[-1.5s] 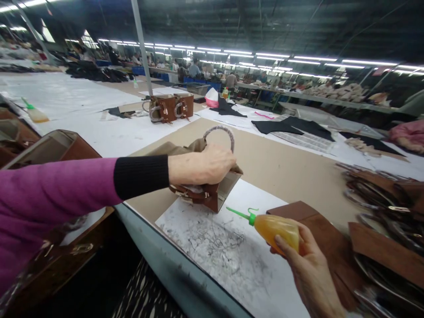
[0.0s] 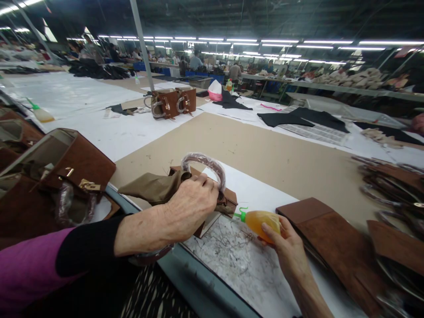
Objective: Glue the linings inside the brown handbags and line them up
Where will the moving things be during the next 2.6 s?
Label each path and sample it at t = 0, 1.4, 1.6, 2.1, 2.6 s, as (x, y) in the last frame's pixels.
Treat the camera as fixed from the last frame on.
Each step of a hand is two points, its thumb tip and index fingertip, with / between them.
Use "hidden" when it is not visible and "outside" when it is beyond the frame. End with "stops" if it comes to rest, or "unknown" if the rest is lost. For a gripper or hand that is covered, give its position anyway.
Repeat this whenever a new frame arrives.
glue squeeze bottle with green nozzle: (262, 223) (257, 249) (259, 251) (259, 253) (260, 238)
right hand: (263, 222)/(265, 217) (259, 246)/(255, 237) (262, 247)/(256, 239) (262, 246)/(254, 240) (261, 238)/(266, 228)

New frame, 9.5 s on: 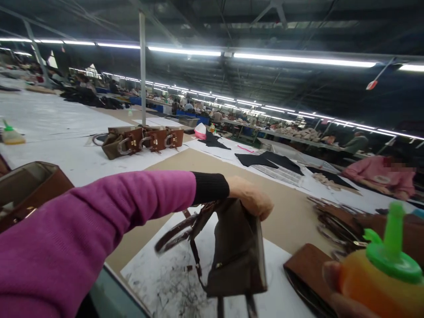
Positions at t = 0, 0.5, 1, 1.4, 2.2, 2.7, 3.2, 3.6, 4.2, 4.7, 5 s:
glue squeeze bottle with green nozzle: hidden (308, 246) (271, 217) (272, 210) (252, 211) (253, 205) (250, 206) (250, 202) (259, 207) (322, 271) (317, 275)
brown handbag with olive lining: (235, 247) (224, 243) (215, 240) (216, 240) (204, 231) (210, 229) (207, 226) (208, 227) (207, 226) (200, 242) (204, 251)

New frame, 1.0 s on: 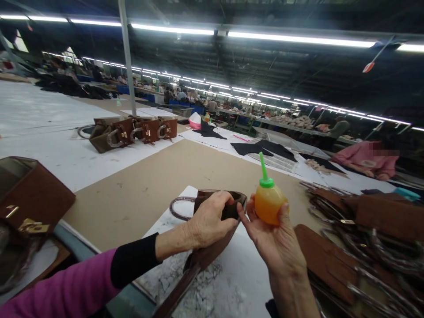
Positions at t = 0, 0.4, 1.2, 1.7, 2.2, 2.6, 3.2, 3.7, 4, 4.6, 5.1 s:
glue squeeze bottle with green nozzle: (269, 203) (270, 196) (250, 199) (251, 192) (249, 194) (248, 190) (257, 195) (317, 251) (312, 254) (314, 247) (316, 253)
brown handbag with olive lining: (213, 228) (215, 227) (203, 220) (208, 218) (206, 215) (206, 216) (205, 215) (199, 230) (204, 238) (207, 244) (209, 248)
left hand: (232, 221)/(234, 212) (223, 240)/(222, 236) (151, 202)/(158, 192) (206, 216)/(202, 203) (184, 197)/(191, 193) (201, 201)/(195, 197) (203, 195)/(204, 197) (215, 203)/(216, 198) (221, 210)/(223, 206) (225, 216)/(230, 209) (227, 218)/(233, 213)
right hand: (285, 200)/(270, 195) (285, 192)/(269, 187) (260, 192)/(249, 188) (260, 185)/(251, 184) (257, 185)/(248, 184) (254, 181)/(248, 181) (265, 187)/(257, 186) (321, 248)/(317, 233) (313, 257)/(323, 233) (310, 260)/(323, 232) (315, 267)/(325, 239)

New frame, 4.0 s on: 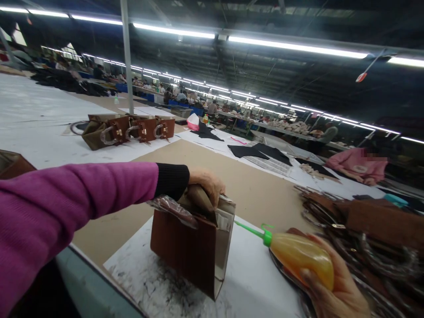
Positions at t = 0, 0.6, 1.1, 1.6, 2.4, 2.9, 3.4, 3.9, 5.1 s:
glue squeeze bottle with green nozzle: (301, 258) (303, 250) (305, 257) (308, 271) (293, 290) (278, 309) outside (270, 282) (249, 267)
brown handbag with olive lining: (192, 240) (195, 247) (197, 251) (198, 254) (197, 253) (198, 255) (200, 257) (198, 227) (182, 249)
left hand: (211, 212)/(214, 208) (216, 217)/(221, 210) (217, 219)/(224, 214) (219, 221)/(225, 219) (220, 221)/(226, 219) unknown
right hand: (301, 261)/(312, 236) (298, 264)/(312, 236) (302, 271)/(314, 243) (302, 278)/(314, 254) (294, 299)/(300, 273) (274, 317)/(279, 289) outside/(272, 302) (273, 283)/(275, 269) (249, 269)/(255, 258)

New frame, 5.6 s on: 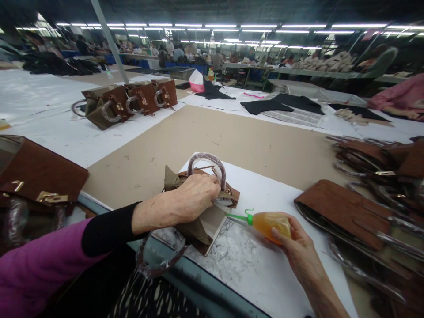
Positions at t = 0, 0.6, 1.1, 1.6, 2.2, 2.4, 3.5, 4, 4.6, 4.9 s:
glue squeeze bottle with green nozzle: (271, 226) (266, 244) (266, 262) (261, 270) (265, 271) (260, 275) hidden hidden (349, 192) (300, 148)
brown handbag with olive lining: (200, 212) (199, 211) (199, 211) (198, 210) (199, 210) (199, 209) (202, 194) (204, 178) (210, 195) (210, 192)
left hand: (213, 200)/(215, 199) (212, 199)/(214, 201) (210, 199)/(213, 198) (209, 198)/(211, 199) (209, 198)/(212, 199) (210, 197)/(211, 197) (218, 172)/(217, 171) (224, 161)/(224, 166) (233, 234)/(236, 231) (259, 235)/(254, 227)
right hand: (272, 226)/(274, 217) (268, 244)/(268, 230) (267, 265)/(269, 245) (263, 271)/(264, 251) (267, 264)/(261, 254) (263, 271)/(260, 257) unknown

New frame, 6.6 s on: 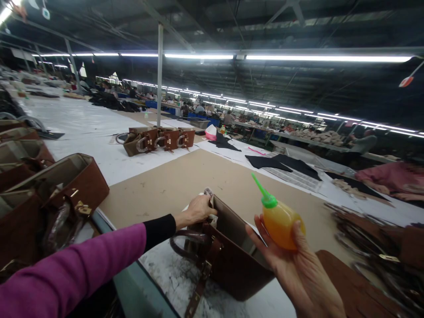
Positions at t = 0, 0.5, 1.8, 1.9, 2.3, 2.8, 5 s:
glue squeeze bottle with green nozzle: (282, 223) (287, 225) (312, 259) (311, 257) (306, 264) (307, 263) outside
brown handbag with olive lining: (229, 252) (234, 252) (200, 258) (199, 256) (199, 258) (202, 260) (215, 231)
left hand: (219, 215)/(213, 211) (215, 216)/(214, 216) (229, 223)/(229, 219) (228, 223)/(230, 220) (228, 226)/(231, 219) (230, 225)/(232, 223) (248, 195)/(246, 199)
right hand: (294, 219)/(281, 212) (298, 214)/(287, 214) (310, 267)/(325, 247) (309, 263)/(325, 245) (305, 271)/(317, 251) (306, 269)/(316, 248) outside/(305, 312)

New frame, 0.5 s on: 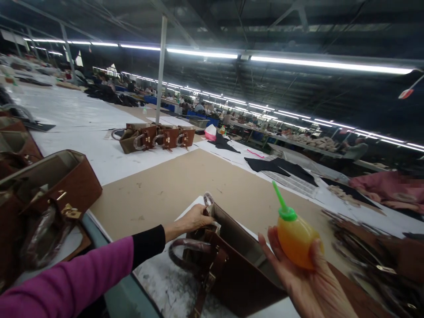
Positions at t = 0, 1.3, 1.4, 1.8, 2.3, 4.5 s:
glue squeeze bottle with green nozzle: (297, 240) (323, 279) (322, 277) (316, 284) (316, 282) outside
brown handbag with olive lining: (235, 263) (199, 270) (198, 268) (198, 269) (201, 274) (217, 242)
left hand: (216, 223)/(214, 222) (231, 232)/(231, 227) (230, 232)/(231, 228) (230, 234)/(233, 226) (232, 234)/(234, 232) (253, 204)/(251, 207)
right hand: (312, 232)/(294, 227) (322, 290)/(336, 266) (321, 285)/(336, 263) (315, 293)/(327, 269) (315, 289)/(325, 265) outside

